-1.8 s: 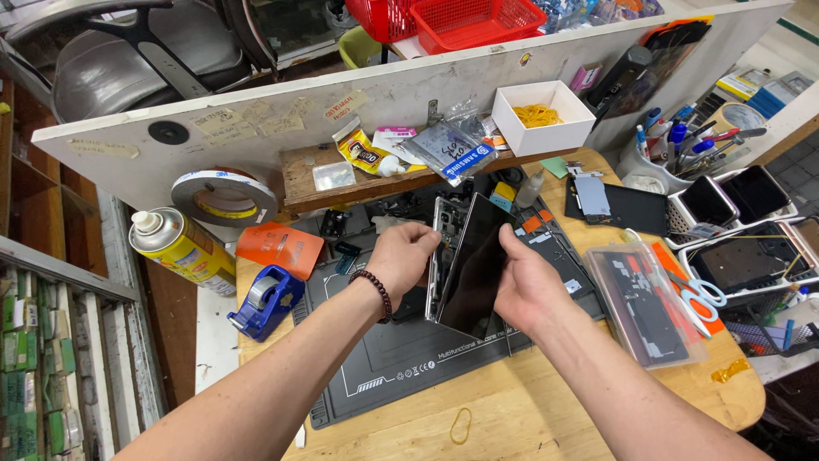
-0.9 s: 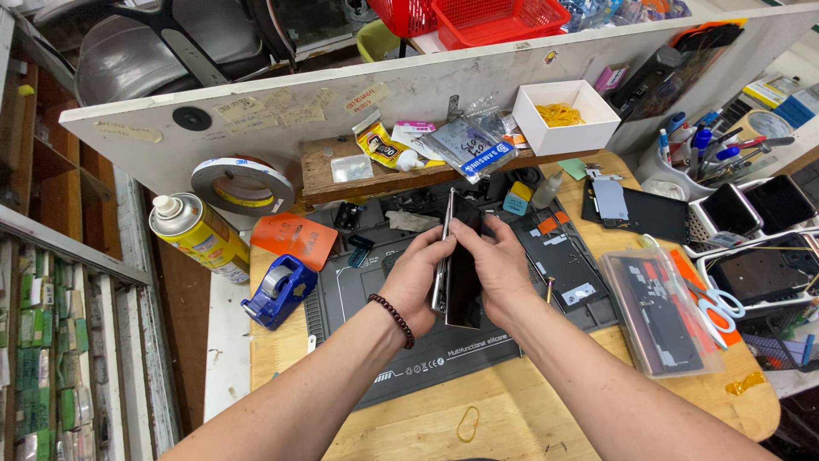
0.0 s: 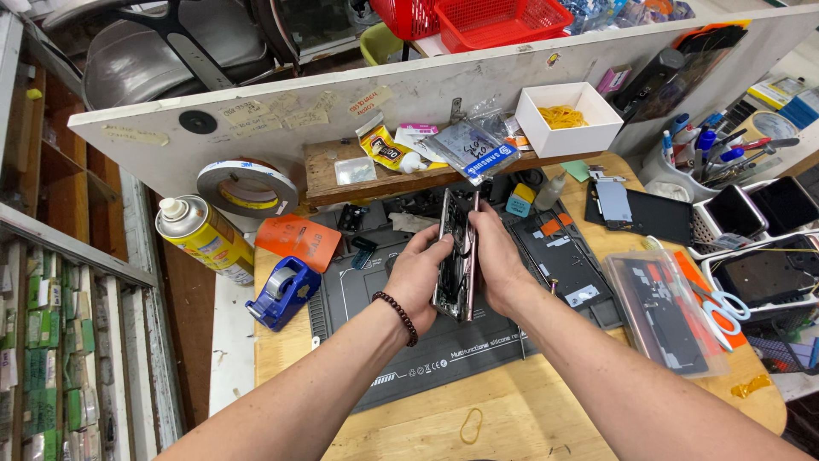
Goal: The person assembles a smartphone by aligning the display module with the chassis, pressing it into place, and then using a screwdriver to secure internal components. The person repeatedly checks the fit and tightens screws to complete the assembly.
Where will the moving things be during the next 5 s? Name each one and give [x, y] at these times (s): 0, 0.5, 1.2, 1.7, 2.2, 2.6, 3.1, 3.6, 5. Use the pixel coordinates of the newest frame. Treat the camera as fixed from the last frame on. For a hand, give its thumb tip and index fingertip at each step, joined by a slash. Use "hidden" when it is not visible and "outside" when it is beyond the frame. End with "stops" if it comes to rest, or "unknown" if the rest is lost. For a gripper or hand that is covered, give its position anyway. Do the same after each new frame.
left hand: [450, 234]/[454, 223] [439, 240]/[441, 227] [432, 240]/[446, 228] [433, 240]/[451, 229] [440, 243]/[454, 231] stops
right hand: [475, 215]/[460, 202] [458, 223]/[456, 213] [447, 233]/[452, 215] [446, 232]/[453, 218] stops

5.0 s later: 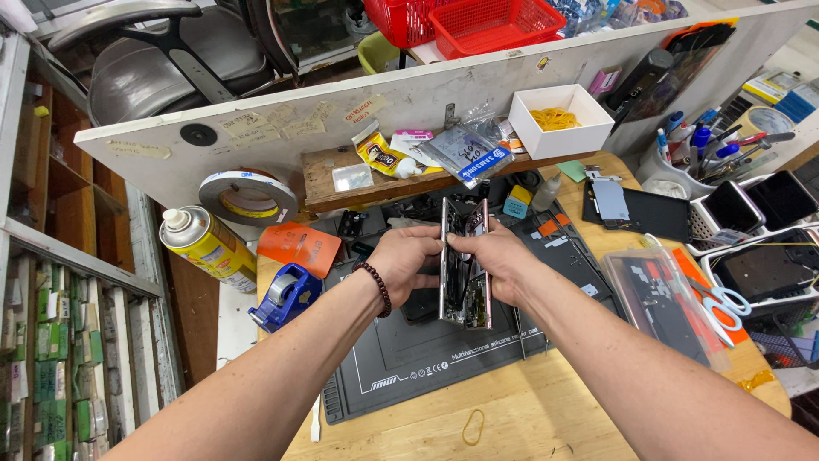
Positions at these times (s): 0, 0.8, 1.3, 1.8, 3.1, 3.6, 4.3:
phone display module with pink frame: [482, 265] [482, 265] [483, 265] [480, 263] [454, 262] [451, 267] [450, 267]
silver phone chassis with exposed components: [448, 260] [448, 260] [448, 260] [446, 259] [427, 269] [422, 276] [419, 273]
left hand: [442, 245]/[454, 233] [444, 243]/[454, 234] [441, 244]/[452, 234] [439, 241]/[451, 232] [441, 256]/[447, 256] [413, 236]/[440, 252] [391, 227]/[435, 259]
right hand: [450, 235]/[451, 225] [450, 235]/[452, 226] [451, 235]/[452, 226] [453, 221]/[454, 222] [466, 222]/[457, 227] [482, 220]/[464, 229] [487, 211]/[464, 233]

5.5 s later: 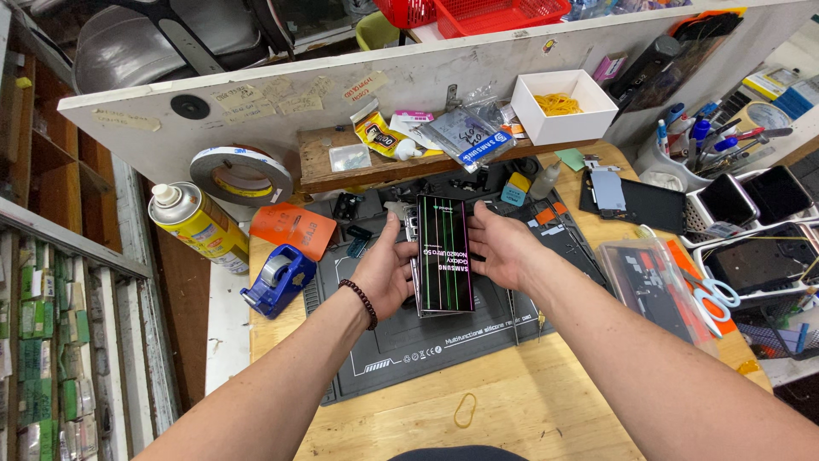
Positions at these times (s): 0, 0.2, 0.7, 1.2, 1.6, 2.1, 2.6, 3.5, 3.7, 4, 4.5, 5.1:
phone display module with pink frame: [444, 254] [444, 253] [445, 254] [446, 255] [445, 254] [445, 253] [445, 254] [445, 255] [446, 254] [445, 254] [455, 248] [461, 248]
silver phone chassis with exposed components: [415, 260] [415, 259] [415, 259] [415, 262] [415, 260] [415, 258] [415, 259] [414, 260] [415, 259] [416, 259] [433, 259] [434, 263]
left hand: [391, 212]/[431, 243] [391, 214]/[429, 239] [391, 213]/[429, 243] [392, 213]/[432, 240] [393, 214]/[430, 239] [393, 214]/[430, 240] [393, 213]/[430, 241] [395, 215]/[432, 240] [394, 213]/[432, 238] [397, 207]/[433, 244] [413, 204]/[445, 243] [406, 212]/[430, 247]
right hand: [478, 204]/[459, 223] [479, 203]/[457, 222] [478, 203]/[459, 223] [478, 204]/[460, 224] [478, 203]/[460, 223] [479, 204]/[458, 223] [479, 204]/[458, 223] [478, 204]/[458, 223] [474, 202]/[454, 221] [429, 234]/[461, 207] [427, 244]/[462, 202] [442, 245]/[469, 204]

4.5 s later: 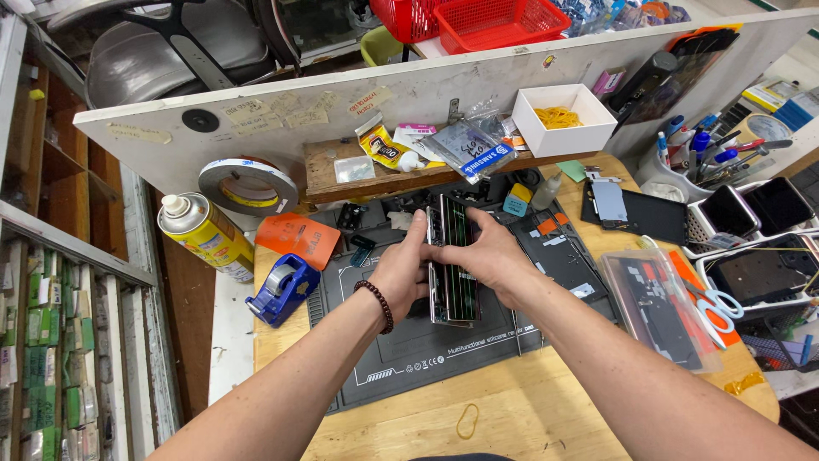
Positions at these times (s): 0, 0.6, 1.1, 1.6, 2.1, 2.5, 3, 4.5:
phone display module with pink frame: [458, 259] [464, 259] [462, 257] [462, 258] [459, 260] [459, 260] [460, 260] [481, 273]
left hand: [416, 214]/[448, 254] [410, 222]/[434, 257] [408, 227]/[425, 252] [402, 236]/[429, 250] [408, 243]/[428, 254] [416, 252]/[431, 258] [416, 253]/[431, 257] [420, 252]/[417, 246]
right hand: [431, 254]/[466, 212] [445, 255]/[472, 215] [441, 255]/[466, 217] [441, 256]/[469, 217] [438, 258]/[468, 216] [437, 258]/[468, 216] [437, 257]/[469, 218] [474, 270]/[478, 223]

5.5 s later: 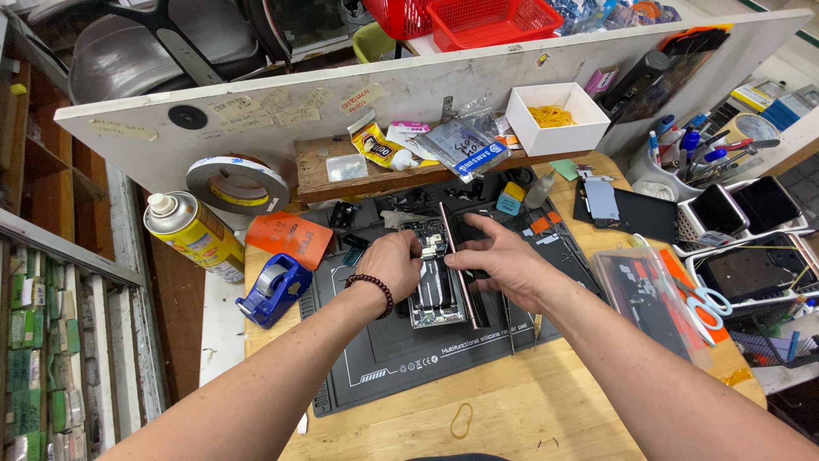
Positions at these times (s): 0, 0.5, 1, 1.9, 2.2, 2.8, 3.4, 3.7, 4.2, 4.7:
phone display module with pink frame: [462, 265] [462, 269] [456, 273] [456, 271] [456, 272] [454, 274] [485, 263] [498, 280] [488, 271] [489, 276]
left hand: [416, 263]/[415, 254] [415, 264]/[414, 255] [415, 261]/[415, 253] [415, 262]/[414, 254] [415, 265]/[415, 256] [418, 265]/[414, 255] [429, 257]/[421, 252] [430, 266]/[426, 257] [449, 256]/[440, 274] [436, 262]/[444, 250]
right hand: [449, 260]/[465, 218] [445, 267]/[460, 218] [437, 273]/[457, 215] [438, 271]/[461, 220] [437, 272]/[461, 220] [438, 274]/[461, 221] [479, 249]/[467, 231] [499, 251]/[469, 257] [471, 264]/[465, 237] [469, 281]/[465, 246]

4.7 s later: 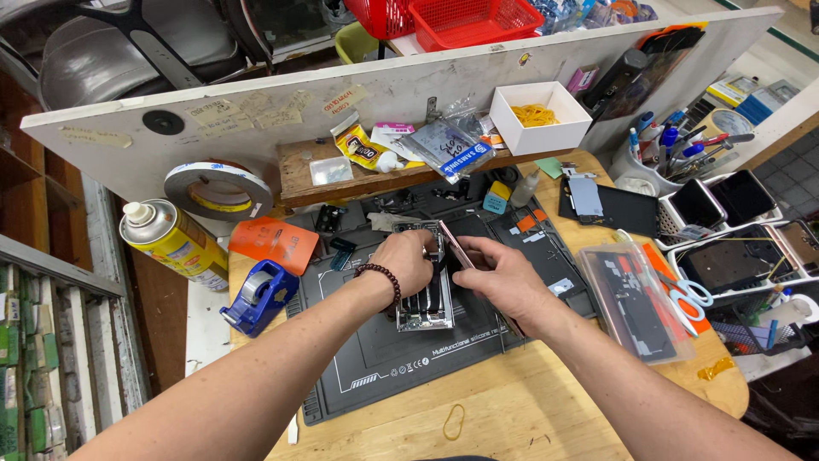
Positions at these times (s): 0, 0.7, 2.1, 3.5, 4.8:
phone display module with pink frame: [476, 274] [471, 269] [517, 261] [393, 260] [406, 250]
left hand: [423, 262]/[431, 250] [431, 257]/[432, 247] [444, 286]/[448, 289] [356, 243]/[373, 250] [371, 250]/[386, 244]
right hand: [456, 280]/[452, 245] [451, 272]/[446, 242] [520, 241]/[493, 238] [435, 293]/[413, 260] [452, 237]/[441, 211]

